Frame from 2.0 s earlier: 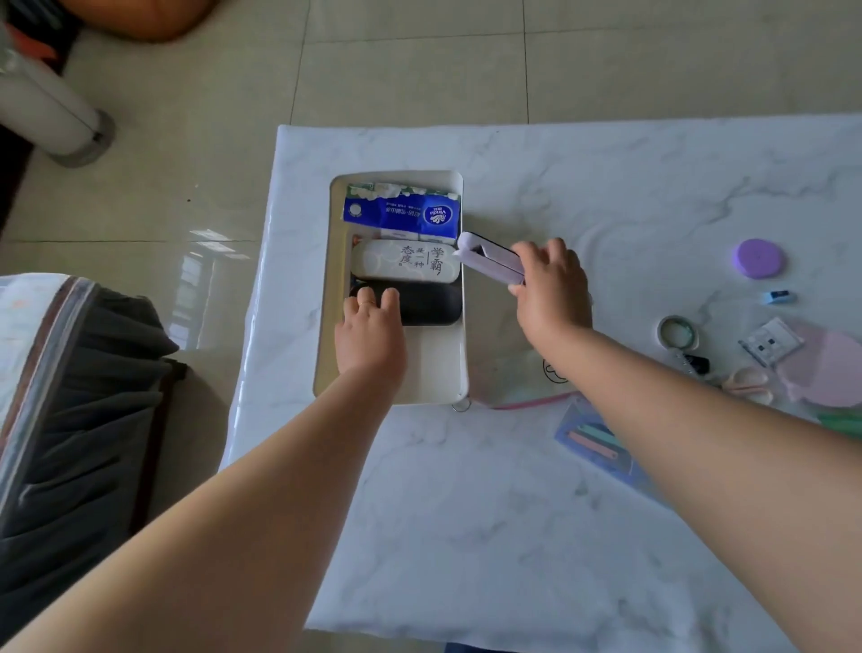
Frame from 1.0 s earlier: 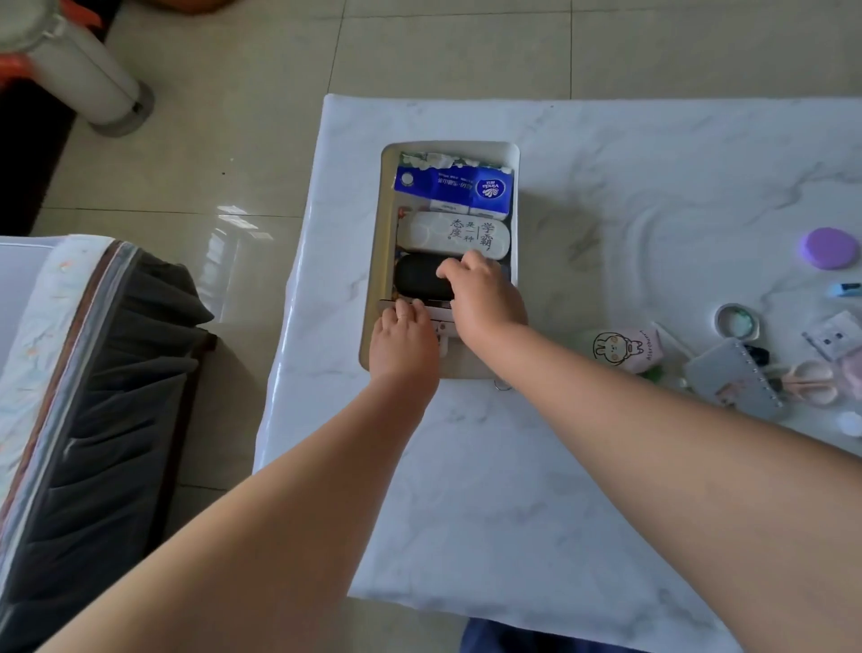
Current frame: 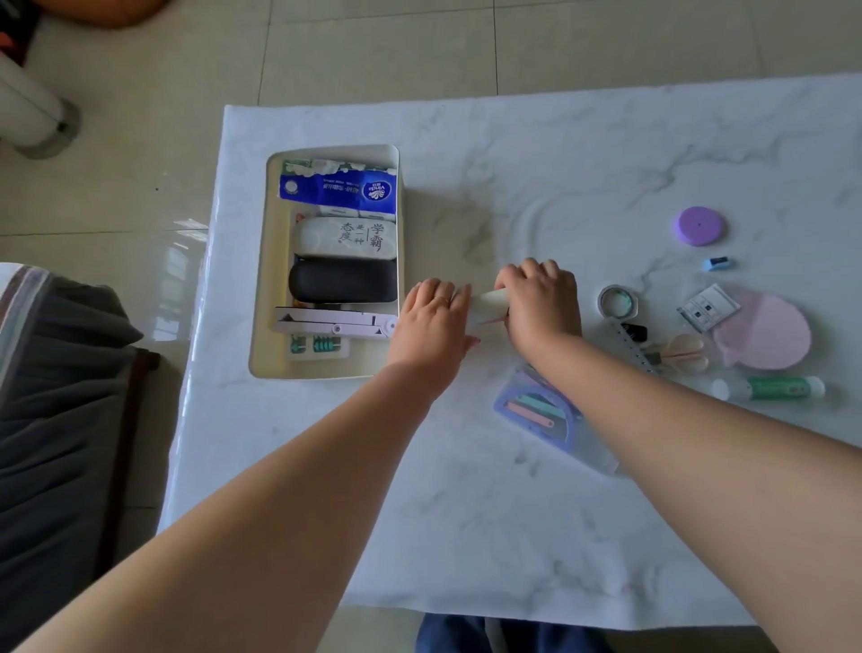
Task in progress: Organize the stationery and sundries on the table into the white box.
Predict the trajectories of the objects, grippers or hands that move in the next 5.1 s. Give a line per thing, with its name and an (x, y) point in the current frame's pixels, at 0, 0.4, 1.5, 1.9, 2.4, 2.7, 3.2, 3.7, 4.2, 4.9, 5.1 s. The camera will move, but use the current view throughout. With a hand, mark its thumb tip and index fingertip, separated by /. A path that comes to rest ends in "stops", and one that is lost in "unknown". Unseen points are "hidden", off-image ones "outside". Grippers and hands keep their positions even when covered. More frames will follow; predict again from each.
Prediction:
pastel bunny zipper pouch: (488, 307) (354, 292) (332, 349) stops
clear lavender plastic case: (552, 420) (552, 420) (552, 420) (555, 421) (542, 409) (507, 327) (335, 246) (299, 262) (301, 271) stops
round purple container: (699, 225) (699, 225) (699, 225) (699, 225) (699, 225) (699, 225) (699, 225) (699, 225) (699, 225) (699, 225) (663, 240)
left hand: (467, 342)/(460, 291) (332, 270)/(336, 259) (386, 320)/(403, 290) (518, 410)/(517, 363) (509, 403)/(501, 377) (482, 340)/(486, 304) (314, 265)/(304, 226) (325, 282)/(309, 239) (457, 264)/(447, 213) (616, 287)/(616, 276) (618, 281)/(620, 274)
right hand: (517, 296)/(502, 283) (360, 285)/(356, 256) (474, 300)/(466, 293) (540, 408)/(550, 372) (533, 421)/(565, 374) (507, 329)/(525, 321) (353, 226)/(366, 206) (336, 247)/(332, 221) (509, 248)/(490, 220) (699, 244)/(712, 198) (693, 247)/(701, 218)

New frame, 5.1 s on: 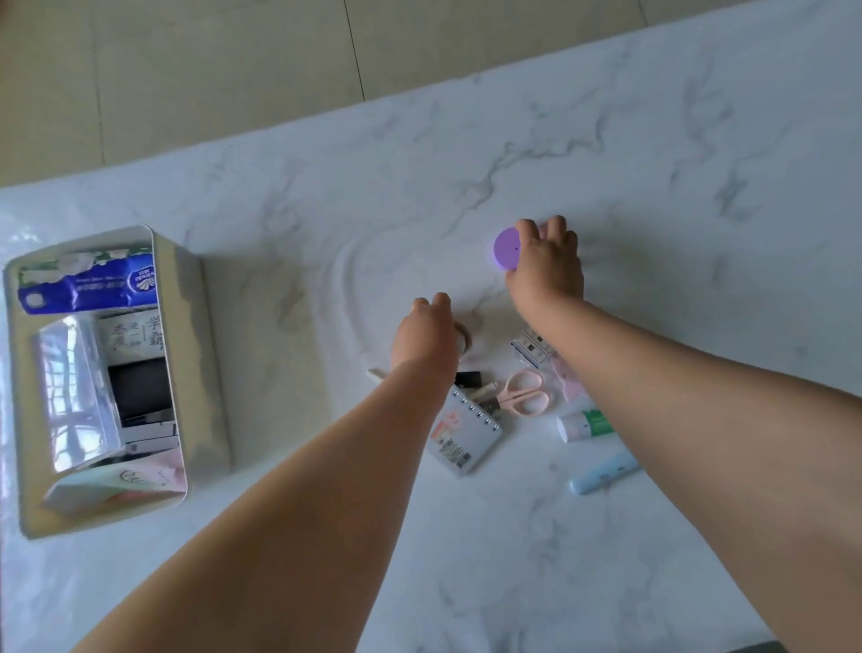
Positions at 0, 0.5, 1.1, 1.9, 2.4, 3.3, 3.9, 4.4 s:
white storage box: (110, 378) (110, 378) (110, 378) (252, 381) (282, 380) (282, 380) (282, 380) (250, 376)
round purple container: (512, 248) (309, 293) (279, 386) stops
white tape roll: (458, 338) (268, 300) (279, 334) (290, 371) stops
small blue sharpener: (549, 281) (549, 281) (549, 281) (549, 281) (550, 284) (512, 267) (280, 357) (280, 357)
small printed clear packet: (532, 349) (532, 349) (532, 349) (532, 349) (532, 349) (473, 308) (297, 376) (246, 376)
left hand: (434, 330)/(439, 319) (236, 324)/(237, 288) (116, 361)/(124, 347) (324, 392)/(328, 360) (446, 358)/(440, 300) (447, 308)/(445, 309) (318, 387)/(291, 371) (316, 421)/(322, 394)
right hand: (523, 266)/(527, 231) (296, 313)/(316, 274) (181, 329)/(172, 286) (474, 333)/(450, 305) (591, 308)/(560, 276) (520, 269)/(525, 255) (393, 322)/(390, 302) (408, 370)/(403, 360)

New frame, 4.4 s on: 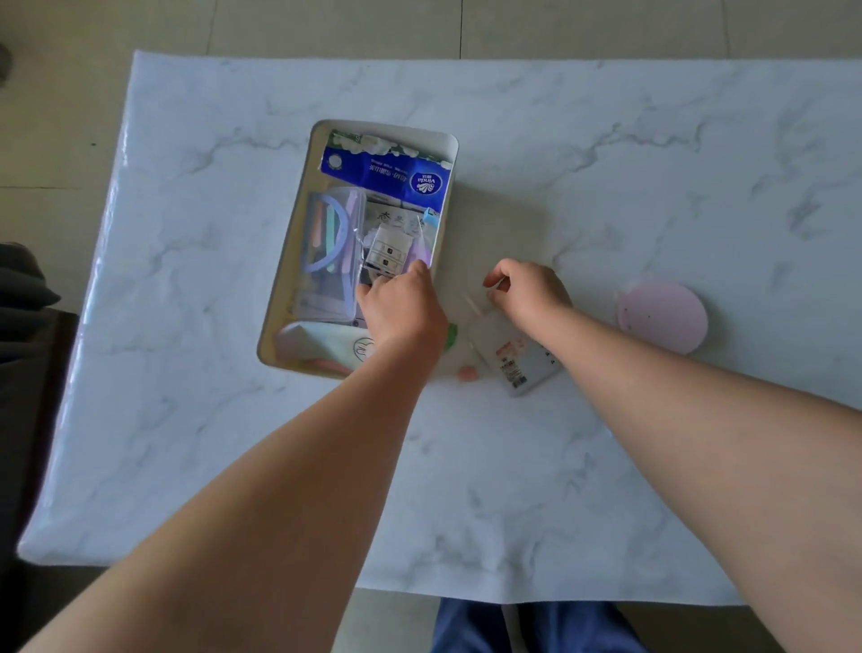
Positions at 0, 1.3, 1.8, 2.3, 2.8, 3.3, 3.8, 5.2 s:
white storage box: (361, 250) (339, 240) stops
short white stick: (474, 306) (432, 212) (409, 246) hidden hidden hidden hidden hidden
small spiral notebook: (515, 351) (515, 351) (515, 351) (517, 354) (469, 231) (385, 212) stops
yellow and white pen: hidden hidden hidden hidden (513, 337) (513, 337) (513, 337) (369, 265)
left hand: (412, 301)/(419, 282) (371, 268)/(375, 247) (452, 321)/(455, 301) (462, 374)/(468, 371) (387, 261)/(381, 268) (345, 279)/(337, 241) (493, 334)/(484, 307) (341, 301)/(339, 280)
right hand: (492, 287)/(486, 281) (432, 212)/(434, 223) (486, 304)/(489, 286) (506, 327)/(503, 309) (500, 188)/(486, 181) (468, 175)/(456, 151) (544, 284)/(536, 271) (413, 234)/(419, 221)

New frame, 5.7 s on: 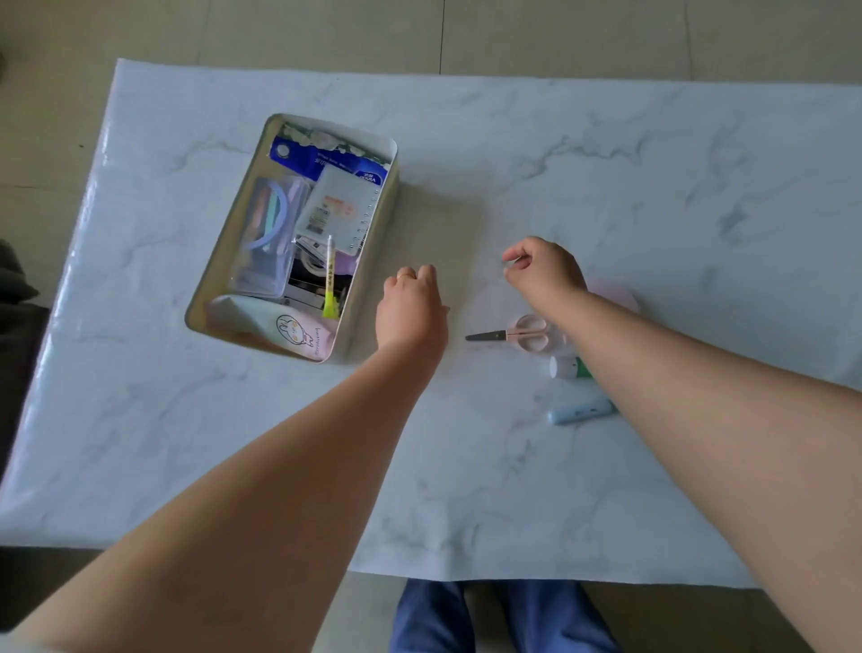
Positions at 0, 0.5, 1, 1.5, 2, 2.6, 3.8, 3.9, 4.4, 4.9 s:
pink-handled scissors: (517, 334) (517, 331) (522, 336) (418, 246) (311, 251) (303, 261) stops
pink pig-shaped mirror: (617, 299) (596, 313) (596, 319) (490, 260) (333, 194) stops
green and white glue stick: (572, 366) (572, 366) (572, 366) (572, 366) (572, 366) (572, 366) (567, 353) (543, 333) (370, 244) (145, 152)
light blue highlighter: (580, 412) (580, 412) (580, 412) (580, 412) (580, 412) (580, 412) (543, 373) (517, 349) (314, 243) hidden
left hand: (439, 301)/(426, 278) (519, 341)/(509, 308) (524, 335)/(510, 326) (424, 248)/(404, 232) (287, 238)/(259, 211) (416, 278)/(398, 236) (518, 379)/(517, 373) (497, 361)/(493, 355) (297, 267)/(287, 261) (284, 277)/(267, 256)
right hand: (514, 268)/(505, 257) (595, 312)/(597, 276) (577, 322)/(609, 284) (505, 222)/(513, 220) (372, 171)/(380, 160) (471, 249)/(458, 234) (568, 356)/(579, 336) (544, 328)/(561, 313) (344, 233)/(352, 237) (367, 265)/(380, 265)

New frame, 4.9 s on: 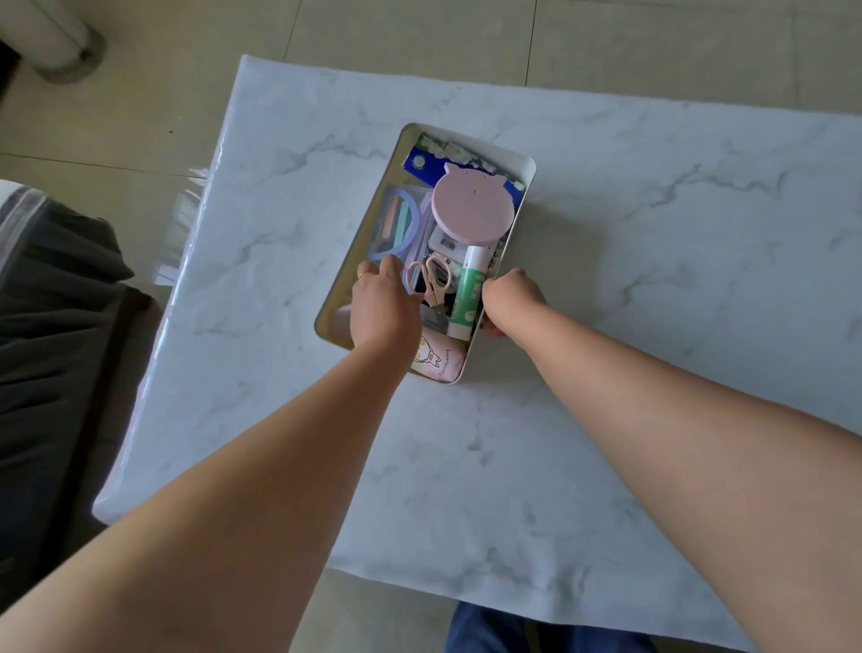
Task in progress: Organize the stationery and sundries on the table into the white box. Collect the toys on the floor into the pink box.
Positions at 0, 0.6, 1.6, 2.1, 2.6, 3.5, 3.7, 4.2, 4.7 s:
white storage box: (427, 252) (402, 209) (335, 122) (325, 125) (325, 125) hidden hidden hidden hidden
left hand: (414, 292)/(398, 269) (380, 261)/(385, 235) (287, 190)/(292, 135) (364, 225)/(343, 157) (683, 368)/(663, 263) outside outside outside outside
right hand: (491, 285)/(498, 285) (427, 277)/(404, 283) (376, 185)/(363, 179) (396, 215)/(432, 201) (699, 372)/(749, 279) outside outside outside outside

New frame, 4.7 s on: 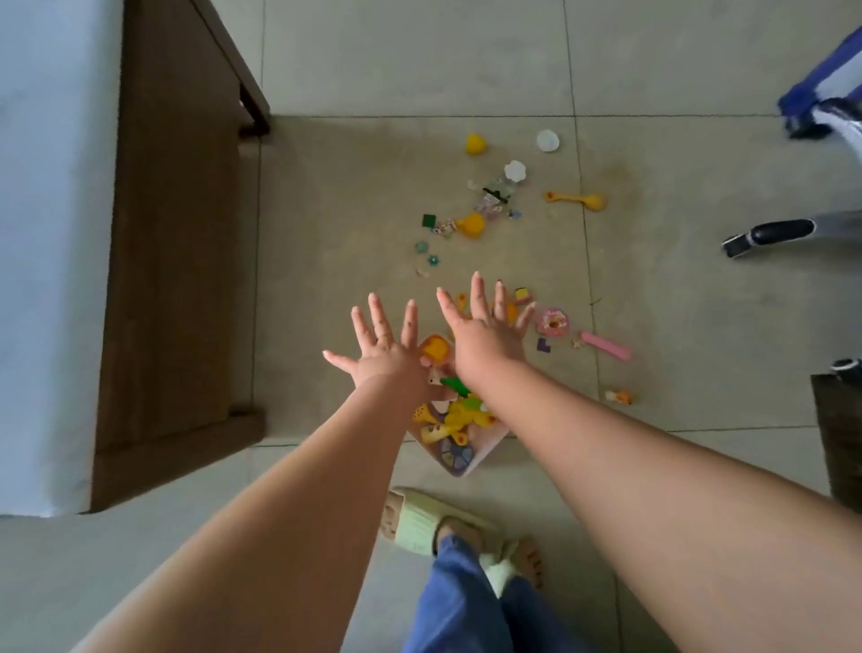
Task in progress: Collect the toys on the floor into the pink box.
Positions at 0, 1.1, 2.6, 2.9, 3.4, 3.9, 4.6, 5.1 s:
pink toy box: (455, 411) (455, 411) (455, 411) (452, 408) (473, 420) stops
orange toy spoon: hidden (501, 320) (460, 323) (466, 310) (453, 371) stops
orange toy fork: hidden (473, 347) (473, 347) (473, 347) (473, 347) (481, 356) (470, 310) (478, 383)
left hand: (457, 390)/(408, 299) (601, 374)/(533, 348) (477, 367)/(444, 381) (481, 379)/(478, 380) (491, 374)/(484, 381) (472, 362)/(465, 354) (479, 342)/(467, 335) (465, 396)/(446, 406)
right hand: (470, 352)/(444, 280) (586, 356)/(552, 316) (472, 310)/(461, 303) (477, 316)/(472, 301) (453, 357)/(451, 351) (494, 354)/(483, 347) (476, 322)/(482, 324) (467, 355)/(477, 366)

